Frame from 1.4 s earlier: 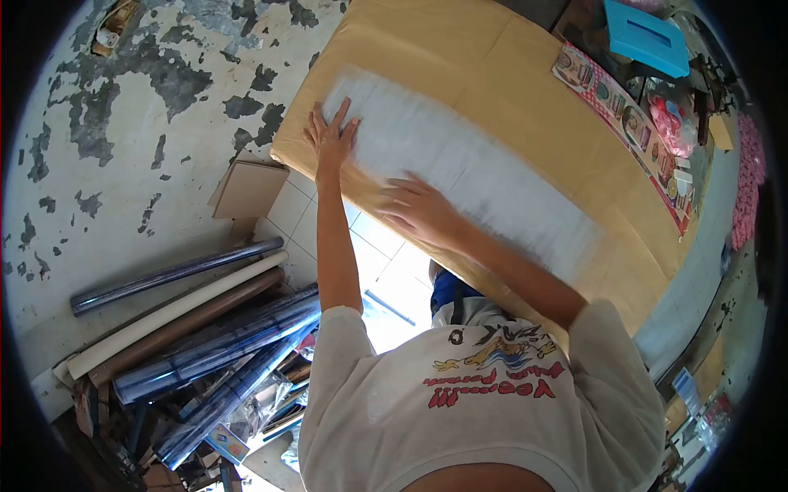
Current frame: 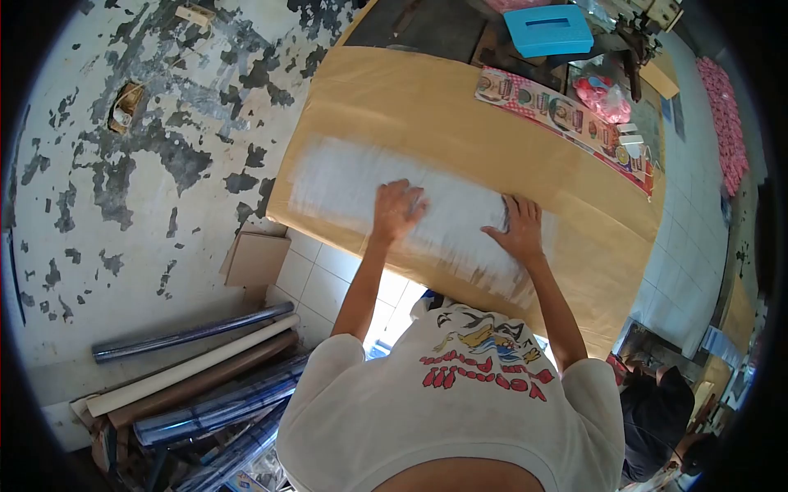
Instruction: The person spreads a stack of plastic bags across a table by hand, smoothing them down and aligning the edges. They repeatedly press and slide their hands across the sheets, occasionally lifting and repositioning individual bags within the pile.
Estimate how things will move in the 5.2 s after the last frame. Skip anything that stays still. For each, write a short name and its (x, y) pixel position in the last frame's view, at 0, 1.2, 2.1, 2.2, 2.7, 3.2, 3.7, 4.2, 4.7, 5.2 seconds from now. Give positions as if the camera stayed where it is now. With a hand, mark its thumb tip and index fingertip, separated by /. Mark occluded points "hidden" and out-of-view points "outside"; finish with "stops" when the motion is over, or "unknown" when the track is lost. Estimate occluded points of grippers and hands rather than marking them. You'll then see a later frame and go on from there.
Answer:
stack of translucent plastic sheets: (425, 216) (411, 201) (422, 207) (423, 212) (430, 206) (419, 202) (426, 204) (441, 211) (430, 206) (406, 195)
left hand: (424, 205)/(419, 194) (332, 172)/(327, 175) (321, 175)/(297, 166) (409, 222)/(404, 182) (494, 267)/(506, 239) (352, 182)/(341, 165) (495, 237)/(506, 228) (499, 235)/(510, 228) (502, 241)/(520, 232) (512, 272)/(513, 226)
right hand: (488, 229)/(508, 195) (455, 200)/(471, 175) (518, 234)/(535, 206) (517, 234)/(533, 206) (517, 227)/(526, 203) (498, 218)/(514, 195) (501, 219)/(514, 198) (625, 302)/(627, 311) (657, 325)/(652, 318) (274, 172)/(276, 158)

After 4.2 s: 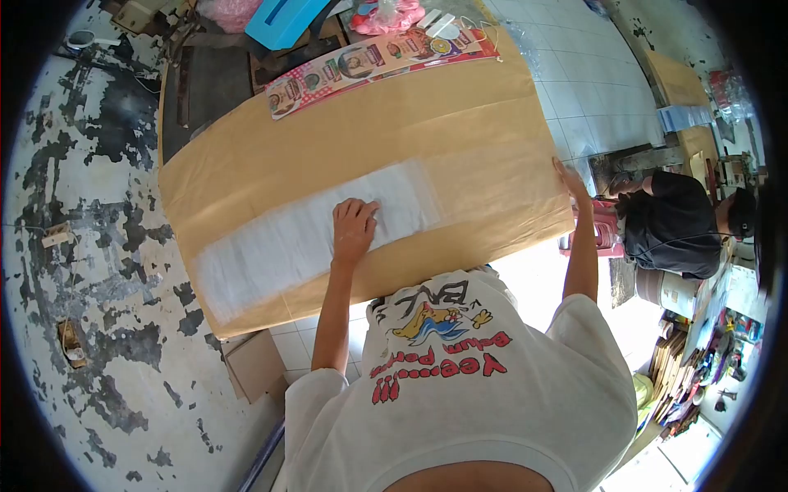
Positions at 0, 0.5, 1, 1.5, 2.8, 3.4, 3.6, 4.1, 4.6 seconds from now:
stack of translucent plastic sheets: (318, 236) (310, 237) (256, 270) (285, 253) (256, 285) (287, 245) (290, 247) (282, 245) (300, 244)
left hand: (373, 218)/(377, 205) (379, 221)/(388, 200) (403, 243)/(378, 201) (400, 228)/(369, 197) (393, 223)/(372, 195) (402, 254)/(396, 221) (401, 263)/(401, 230) (401, 257)/(404, 228) (419, 230)/(397, 186)
right hand: (552, 164)/(562, 168) (600, 158)/(591, 155) (163, 338)/(158, 326) (333, 236)/(323, 211) (174, 296)/(178, 295) (215, 289)/(215, 283) (216, 289)/(216, 285) (217, 286)/(216, 284) (215, 282)/(216, 284)

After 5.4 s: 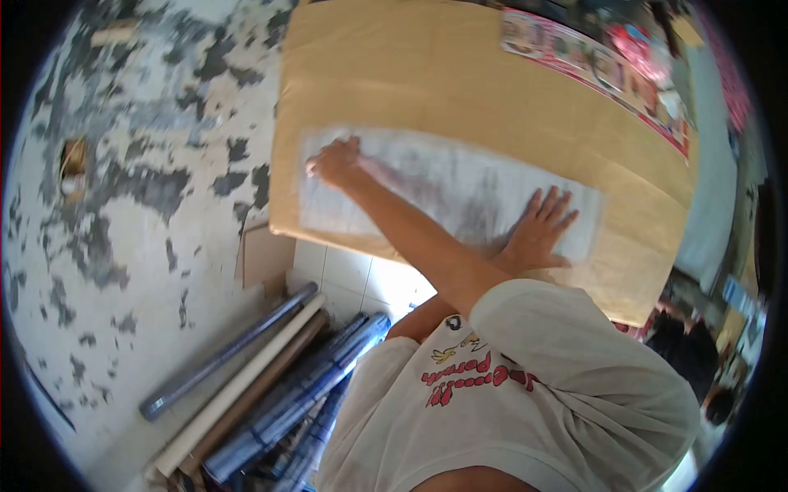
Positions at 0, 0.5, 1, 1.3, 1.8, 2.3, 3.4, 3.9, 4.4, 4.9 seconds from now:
stack of translucent plastic sheets: (453, 191) (463, 203) (474, 203) (466, 198) (417, 228) (438, 212) (501, 212) (470, 206) (460, 205) (492, 214)
left hand: (569, 263)/(577, 214) (580, 239)/(586, 200) (570, 242)/(582, 234) (572, 279)/(580, 243) (567, 278)/(564, 230) (556, 242)/(556, 219) (562, 244)/(567, 232) (569, 278)/(582, 236) (568, 275)/(578, 235) (566, 267)/(580, 236)
right hand: (321, 172)/(313, 175) (509, 181)/(508, 163) (654, 281)/(651, 281) (687, 295)/(687, 287) (364, 163)/(390, 154) (349, 161)/(360, 163) (734, 338)/(737, 332) unknown

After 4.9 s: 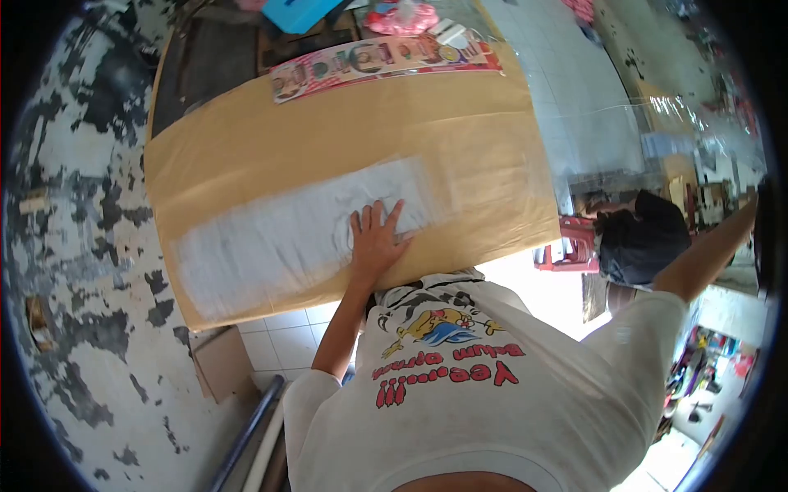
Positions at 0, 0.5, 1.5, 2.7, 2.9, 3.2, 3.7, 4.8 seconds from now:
stack of translucent plastic sheets: (308, 234) (318, 229) (289, 234) (265, 246) (231, 271) (259, 249) (278, 234) (293, 228)
left hand: (409, 237)/(399, 203) (411, 236)/(404, 201) (410, 237)/(399, 203) (414, 239)/(393, 201) (414, 241)/(389, 199) (413, 214)/(397, 188) (411, 241)/(397, 205) (412, 229)/(395, 194)

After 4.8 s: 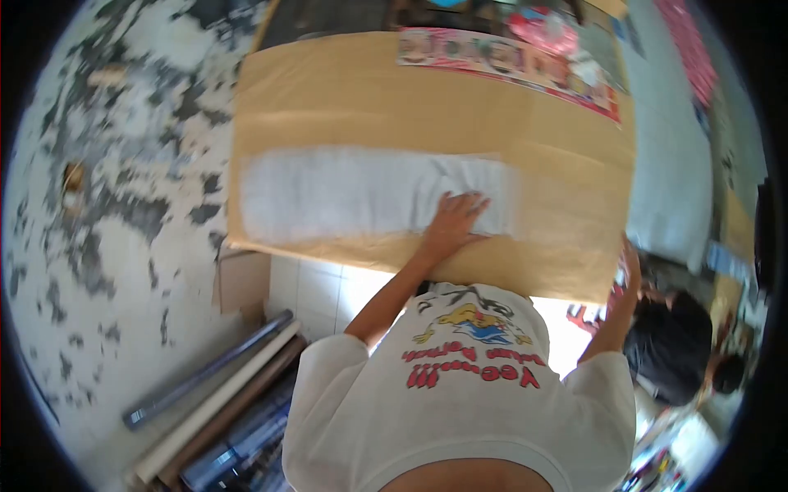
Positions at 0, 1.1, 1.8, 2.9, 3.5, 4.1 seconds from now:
stack of translucent plastic sheets: (376, 191) (307, 211) (338, 197) (338, 204) (332, 207) (355, 187)
left hand: (486, 239)/(485, 199) (453, 214)/(452, 189) (449, 222)/(452, 201) (489, 234)/(474, 193) (458, 220)/(453, 190) (458, 236)/(453, 207)
right hand: (622, 237)/(618, 235) (256, 186)/(255, 170) (388, 196)/(397, 174) (271, 179)/(273, 173) (274, 210)/(289, 200) (247, 194)/(249, 183)

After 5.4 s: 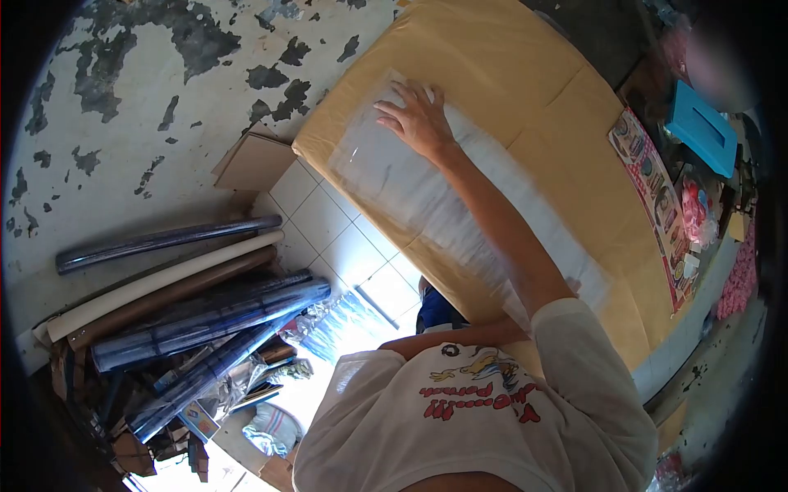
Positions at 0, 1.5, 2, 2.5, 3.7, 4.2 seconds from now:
stack of translucent plastic sheets: (465, 203) (486, 226) (496, 233) (499, 226) (532, 265) (511, 242)
left hand: (569, 309)/(576, 295) (397, 145)/(356, 154) (506, 342)/(532, 308) (529, 328)/(549, 289) (534, 281)/(545, 269) (545, 299)/(568, 296)
right hand: (382, 120)/(380, 105) (464, 195)/(494, 151) (470, 196)/(496, 156) (537, 236)/(555, 219) (597, 346)/(614, 360) (604, 390)/(604, 389)

